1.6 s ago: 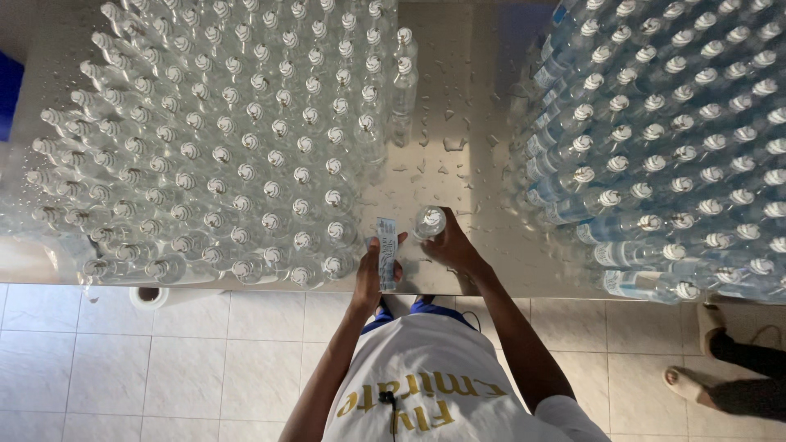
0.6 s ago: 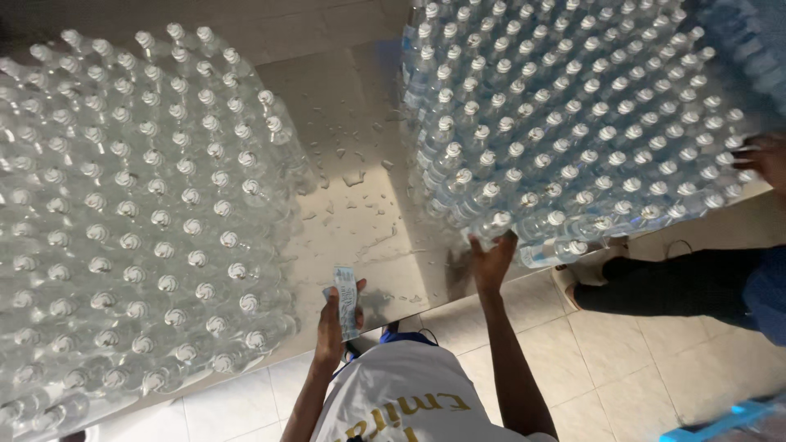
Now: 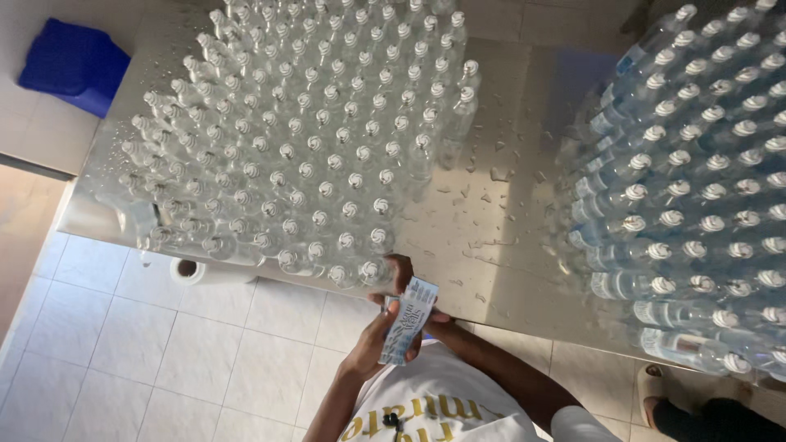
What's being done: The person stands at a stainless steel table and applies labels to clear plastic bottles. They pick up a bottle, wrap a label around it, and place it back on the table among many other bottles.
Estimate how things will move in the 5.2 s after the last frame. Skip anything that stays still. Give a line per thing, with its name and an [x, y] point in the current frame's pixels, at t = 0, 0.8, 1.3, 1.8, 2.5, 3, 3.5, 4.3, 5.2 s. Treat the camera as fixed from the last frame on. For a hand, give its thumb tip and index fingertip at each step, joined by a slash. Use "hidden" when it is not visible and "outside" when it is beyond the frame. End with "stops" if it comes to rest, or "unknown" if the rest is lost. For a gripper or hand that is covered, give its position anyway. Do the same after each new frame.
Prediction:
stack of blue and white labels: [409, 320] [446, 291] [454, 296] [431, 261] [467, 244] [454, 241] [429, 262] [453, 277] [400, 290]
clear plastic bottle: [376, 273] [491, 240] [491, 240] [491, 240] [491, 235] [485, 236] [479, 240] [604, 313] [649, 314]
blue and white sleeve label: hidden hidden [471, 283] [496, 238] [490, 236] [479, 240] hidden hidden hidden
left hand: [394, 303]/[434, 313] [446, 269]/[471, 292] [465, 265]/[483, 298] [418, 237]/[455, 239] [466, 225]/[479, 256] [447, 217]/[468, 236] [416, 242]/[441, 245] [451, 254]/[474, 266] [381, 256]/[429, 269]
right hand: [368, 295]/[385, 256] [484, 269]/[511, 245] [487, 280]/[497, 263] [511, 226]/[511, 212] [499, 251]/[505, 211] [479, 252]/[503, 206] [466, 260]/[486, 217] [578, 310]/[625, 318] [394, 255]/[401, 225]

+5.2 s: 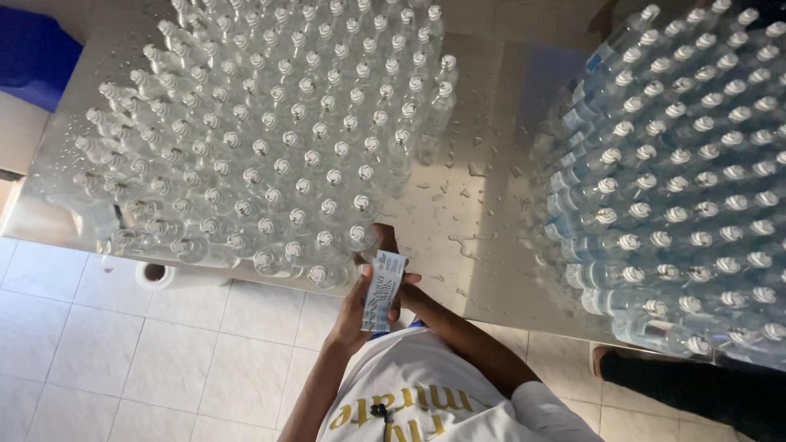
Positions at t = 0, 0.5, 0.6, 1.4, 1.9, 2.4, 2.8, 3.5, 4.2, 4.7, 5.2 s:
stack of blue and white labels: [383, 291] [417, 284] [426, 287] [408, 272] [421, 244] [415, 234] [398, 253] [386, 270] [403, 277] [426, 281] [385, 294]
clear plastic bottle: [362, 239] [452, 236] [452, 233] [452, 233] [452, 233] [446, 232] [446, 233] [442, 236] [474, 251] [599, 308] [595, 300]
blue and white sleeve label: hidden hidden hidden [438, 249] [453, 229] [442, 233] hidden hidden hidden hidden hidden
left hand: [364, 257]/[412, 269] [409, 258]/[439, 283] [424, 257]/[450, 286] [403, 249]/[427, 266] [420, 219]/[443, 257] [408, 209]/[434, 219] [387, 228]/[410, 228] [372, 245]/[396, 245] [397, 254]/[419, 256] [424, 256]/[443, 263] [372, 268]/[403, 276]
right hand: [375, 254]/[381, 224] [440, 256]/[466, 221] [457, 260]/[475, 232] [457, 244]/[449, 229] [475, 226]/[463, 208] [442, 245]/[459, 202] [438, 251]/[454, 220] [426, 251]/[450, 218] [457, 260]/[489, 242] [573, 304]/[620, 317] [401, 253]/[418, 225]

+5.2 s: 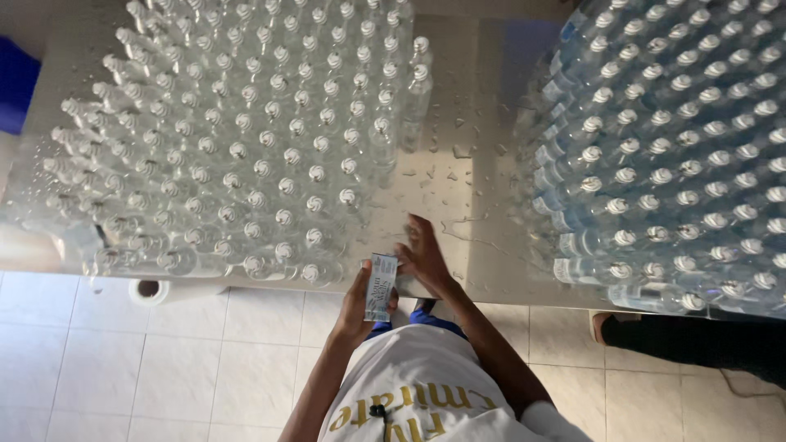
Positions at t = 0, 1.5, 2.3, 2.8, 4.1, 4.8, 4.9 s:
stack of blue and white labels: [381, 287] [407, 285] [409, 245] [409, 237] [377, 262] [390, 264] [390, 264]
clear plastic bottle: [351, 206] [351, 206] [351, 206] [436, 229] [435, 228] [498, 231] [531, 229]
blue and white sleeve label: hidden [420, 272] [440, 224] [434, 229] hidden hidden hidden
left hand: [365, 262]/[397, 268] [412, 255]/[426, 284] [395, 228]/[421, 226] [399, 216]/[421, 215] [364, 238]/[386, 237] [380, 239]/[401, 241] [380, 239]/[401, 241]
right hand: [393, 244]/[408, 215] [432, 265]/[429, 252] [462, 219]/[448, 202] [431, 244]/[442, 196] [416, 247]/[435, 220] [478, 236]/[517, 220] [509, 231]/[553, 228]

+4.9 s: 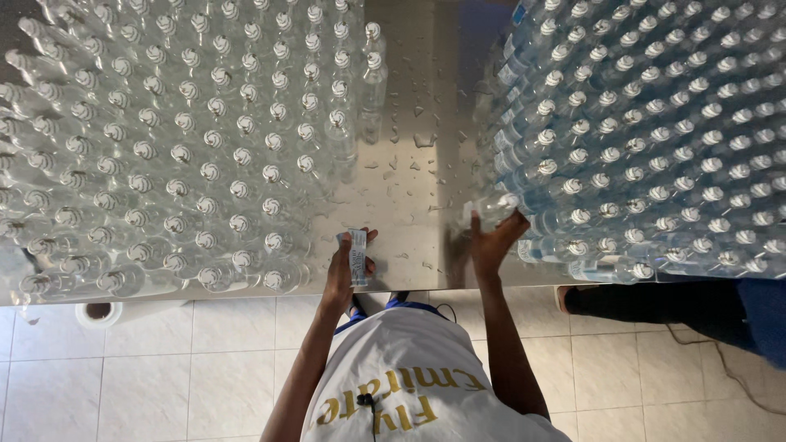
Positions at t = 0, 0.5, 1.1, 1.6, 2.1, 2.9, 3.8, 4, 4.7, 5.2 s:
stack of blue and white labels: [357, 257] [350, 260] [334, 274] [370, 278] [380, 275] [359, 281] [365, 234] [367, 230] [351, 239] [335, 251]
clear plastic bottle: [494, 209] [520, 201] stops
clear plastic bottle: [314, 176] [314, 176] [322, 182] [391, 213] stops
blue and white sleeve label: hidden hidden hidden hidden [391, 261] [375, 259] [392, 211] [388, 214] hidden hidden
left hand: [344, 232]/[366, 232] [334, 238]/[358, 235] [314, 258]/[343, 249] [367, 249]/[391, 273] [384, 245]/[400, 271] [359, 242]/[386, 265] [352, 210]/[384, 226] [364, 204]/[385, 220] [335, 221]/[359, 210] [313, 231]/[345, 215]
right hand: [473, 212]/[514, 205] [491, 209]/[536, 215] [314, 200]/[330, 166] [407, 237]/[417, 209] [397, 259]/[398, 241] [389, 248]/[384, 233] [408, 217]/[401, 195] [389, 230]/[396, 183] [377, 234]/[399, 178] [377, 235]/[393, 182]

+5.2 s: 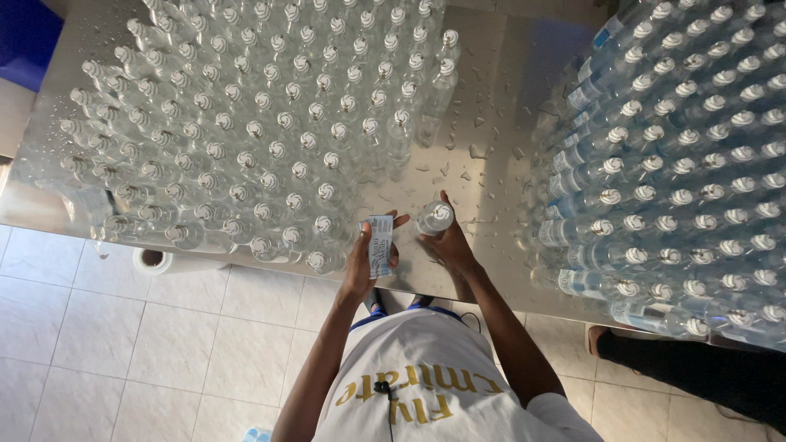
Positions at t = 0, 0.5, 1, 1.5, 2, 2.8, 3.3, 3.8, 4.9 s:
stack of blue and white labels: [379, 246] [385, 249] [402, 250] [375, 281] [371, 282] [414, 265] [409, 266] [397, 232] [392, 235]
clear plastic bottle: [435, 219] [452, 228] [569, 261] stops
clear plastic bottle: [324, 262] [324, 262] [324, 262] [328, 256] [369, 244] [440, 213] stops
blue and white sleeve label: hidden hidden hidden hidden hidden [425, 251] [423, 252] [437, 210] hidden
left hand: [363, 223]/[394, 214] [370, 226]/[401, 216] [389, 225]/[420, 222] [356, 253]/[395, 246] [350, 248]/[402, 260] [418, 242]/[428, 269] [413, 230]/[433, 259] [383, 199]/[417, 202] [381, 209]/[399, 209]
right hand: [420, 238]/[445, 189] [436, 239]/[468, 213] [549, 261]/[604, 269] [406, 243]/[415, 218] [399, 256]/[385, 224] [419, 263]/[428, 223] [437, 245]/[435, 227] [453, 204]/[446, 193] [423, 243]/[439, 197]

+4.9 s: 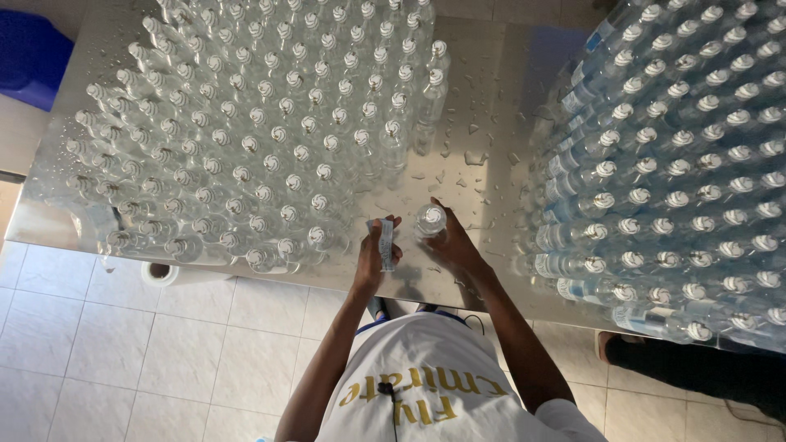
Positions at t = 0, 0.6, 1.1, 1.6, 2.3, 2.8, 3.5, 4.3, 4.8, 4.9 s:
stack of blue and white labels: [386, 244] [382, 251] [391, 254] [378, 261] [380, 275] [401, 286] [388, 279] [395, 280] [386, 271] [384, 269]
clear plastic bottle: [429, 223] [431, 223] [511, 213] [539, 192] stops
clear plastic bottle: [393, 142] [393, 142] [393, 142] [393, 142] [420, 221] [421, 230] stops
left hand: [373, 219]/[392, 218] [371, 228]/[390, 227] [383, 230]/[402, 230] [366, 237]/[388, 235] [369, 241]/[407, 251] [402, 258]/[427, 284] [386, 249]/[426, 267] [404, 250]/[420, 282] [387, 241]/[413, 266] [383, 241]/[413, 255]
right hand: [414, 251]/[430, 205] [420, 246]/[445, 201] [497, 213]/[534, 200] [452, 197]/[471, 173] [409, 235]/[433, 200] [436, 271]/[439, 254] [447, 256]/[440, 260] [432, 262]/[433, 261] [433, 276]/[429, 271] [430, 283]/[433, 281]

